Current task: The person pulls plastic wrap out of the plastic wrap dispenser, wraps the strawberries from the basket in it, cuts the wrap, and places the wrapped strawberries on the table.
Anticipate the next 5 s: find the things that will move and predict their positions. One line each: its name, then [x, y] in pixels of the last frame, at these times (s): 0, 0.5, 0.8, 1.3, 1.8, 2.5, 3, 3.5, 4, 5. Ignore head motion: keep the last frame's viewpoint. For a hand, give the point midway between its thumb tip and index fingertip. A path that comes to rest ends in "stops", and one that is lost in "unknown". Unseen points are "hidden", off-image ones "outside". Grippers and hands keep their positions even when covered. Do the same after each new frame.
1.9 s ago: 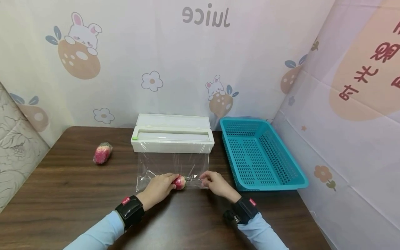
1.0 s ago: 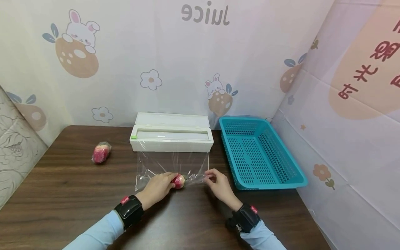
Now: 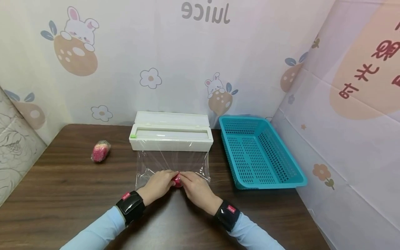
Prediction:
red and yellow strawberry: [177, 181] [176, 178] [175, 176] [177, 174] [177, 171] [175, 169] [175, 168] [175, 165] [174, 162] [174, 160]
clear plastic wrap sheet: [173, 165] [172, 164] [172, 162] [172, 161] [172, 159] [172, 157] stops
left hand: [182, 178] [182, 176] [180, 172] [181, 176] [180, 174] [180, 171] [179, 169] [177, 165] [177, 162] [175, 163]
right hand: [187, 180] [184, 180] [184, 178] [183, 175] [184, 174] [183, 172] [183, 169] [183, 167] [184, 163] [182, 160]

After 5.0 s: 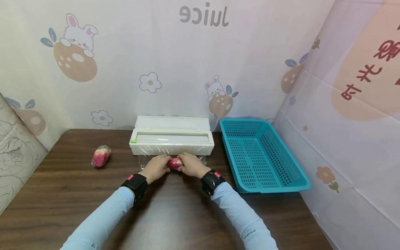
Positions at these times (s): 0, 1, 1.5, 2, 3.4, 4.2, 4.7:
left hand: [176, 167] [152, 163] [146, 163] [176, 166] [179, 161] stops

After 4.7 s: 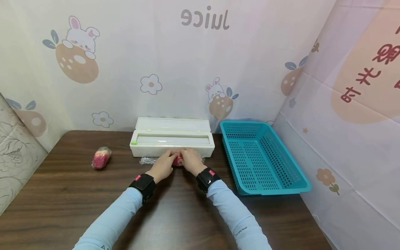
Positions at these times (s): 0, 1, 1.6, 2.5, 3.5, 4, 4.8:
clear plastic wrap sheet: [174, 160] [171, 160] [168, 160] stops
left hand: [180, 161] [152, 148] [143, 144] [141, 147] [138, 147] [143, 147] [143, 144]
right hand: [185, 160] [186, 158] [182, 162] [136, 145] [137, 146] [151, 145] [161, 145]

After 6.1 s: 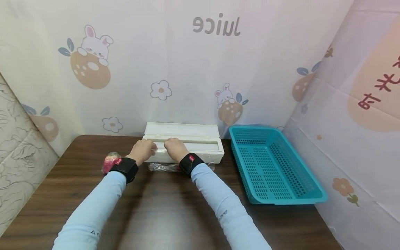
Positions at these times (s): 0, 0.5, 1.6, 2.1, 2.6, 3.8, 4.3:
right hand: [174, 148] [178, 149] [186, 150] [188, 150] [190, 149] [207, 150] [212, 149]

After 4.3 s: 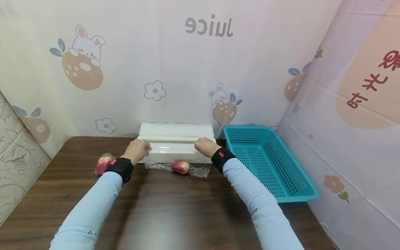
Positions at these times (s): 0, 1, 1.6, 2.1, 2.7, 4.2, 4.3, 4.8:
red and yellow strawberry: [181, 167] [181, 167] [181, 167] [181, 167] [179, 166] [182, 191] [182, 192] [185, 196]
clear plastic wrap sheet: [177, 168] [177, 168] [177, 168] [177, 168] [176, 166] [174, 187] [175, 188] [178, 190]
left hand: [154, 151] [154, 151] [155, 151] [155, 151] [155, 152] [184, 191] [185, 192] [189, 196]
right hand: [206, 149] [217, 148] [220, 149] [196, 163] [186, 167] [188, 190] [189, 190] [191, 187]

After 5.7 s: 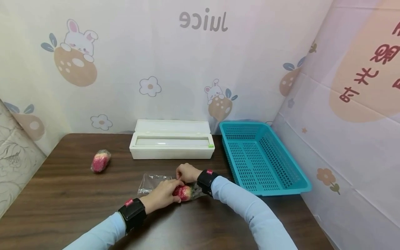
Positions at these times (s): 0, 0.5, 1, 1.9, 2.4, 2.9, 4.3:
left hand: [189, 194] [189, 196] [189, 196] [190, 195] [190, 193] [179, 197] [185, 188]
right hand: [184, 181] [184, 181] [189, 181] [190, 179] [191, 199] [191, 197] [190, 185]

